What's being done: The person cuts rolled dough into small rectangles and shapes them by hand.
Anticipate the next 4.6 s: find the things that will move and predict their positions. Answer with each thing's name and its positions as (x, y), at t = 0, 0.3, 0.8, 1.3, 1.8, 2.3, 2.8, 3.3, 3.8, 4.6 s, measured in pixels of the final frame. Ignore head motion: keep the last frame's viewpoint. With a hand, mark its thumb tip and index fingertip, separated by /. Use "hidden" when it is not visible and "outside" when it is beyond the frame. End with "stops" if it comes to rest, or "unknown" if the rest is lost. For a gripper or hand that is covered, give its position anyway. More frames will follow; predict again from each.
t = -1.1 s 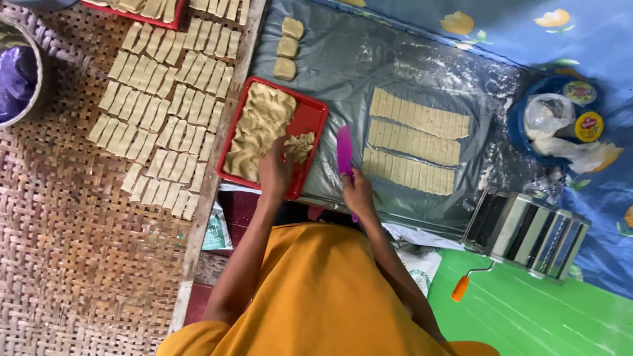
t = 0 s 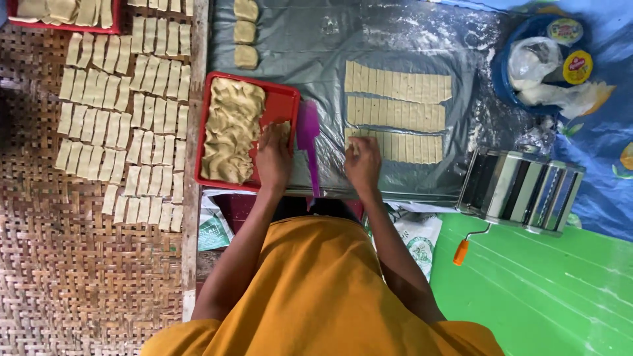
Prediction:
small rectangular dough strip: (350, 139) (350, 139) (352, 138) (354, 136) (342, 149) (268, 197) (195, 249) (151, 264) (149, 238) (127, 184)
left hand: (280, 140)/(276, 124) (335, 146)/(341, 132) (350, 129)/(343, 124) (352, 134)/(348, 133) (301, 136)/(309, 129) (211, 172)/(219, 175) (175, 220)/(201, 227) (137, 268)/(141, 259) (120, 248)/(121, 242) (118, 198)/(114, 193)
right hand: (351, 147)/(352, 139) (358, 141)/(357, 128) (358, 137)/(359, 128) (361, 133)/(366, 129) (358, 144)/(356, 136) (291, 186)/(288, 185) (170, 259)/(169, 255) (157, 253)/(160, 262) (155, 217)/(148, 220) (124, 169)/(123, 166)

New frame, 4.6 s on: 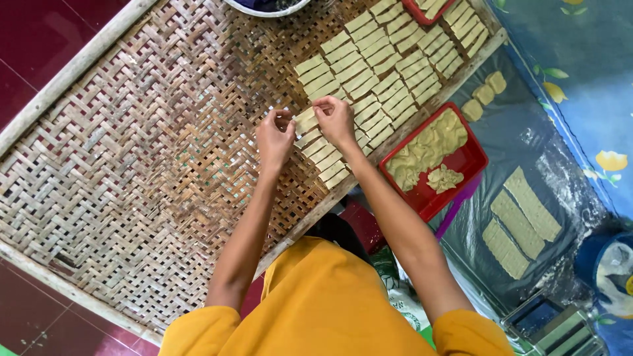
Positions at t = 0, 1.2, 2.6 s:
small rectangular dough strip: (305, 118) (301, 124) (307, 136)
left hand: (292, 121)/(289, 114) (270, 138)/(284, 136) (298, 145)/(293, 136)
right hand: (315, 107)/(314, 103) (326, 111)/(325, 111) (319, 134)/(319, 131)

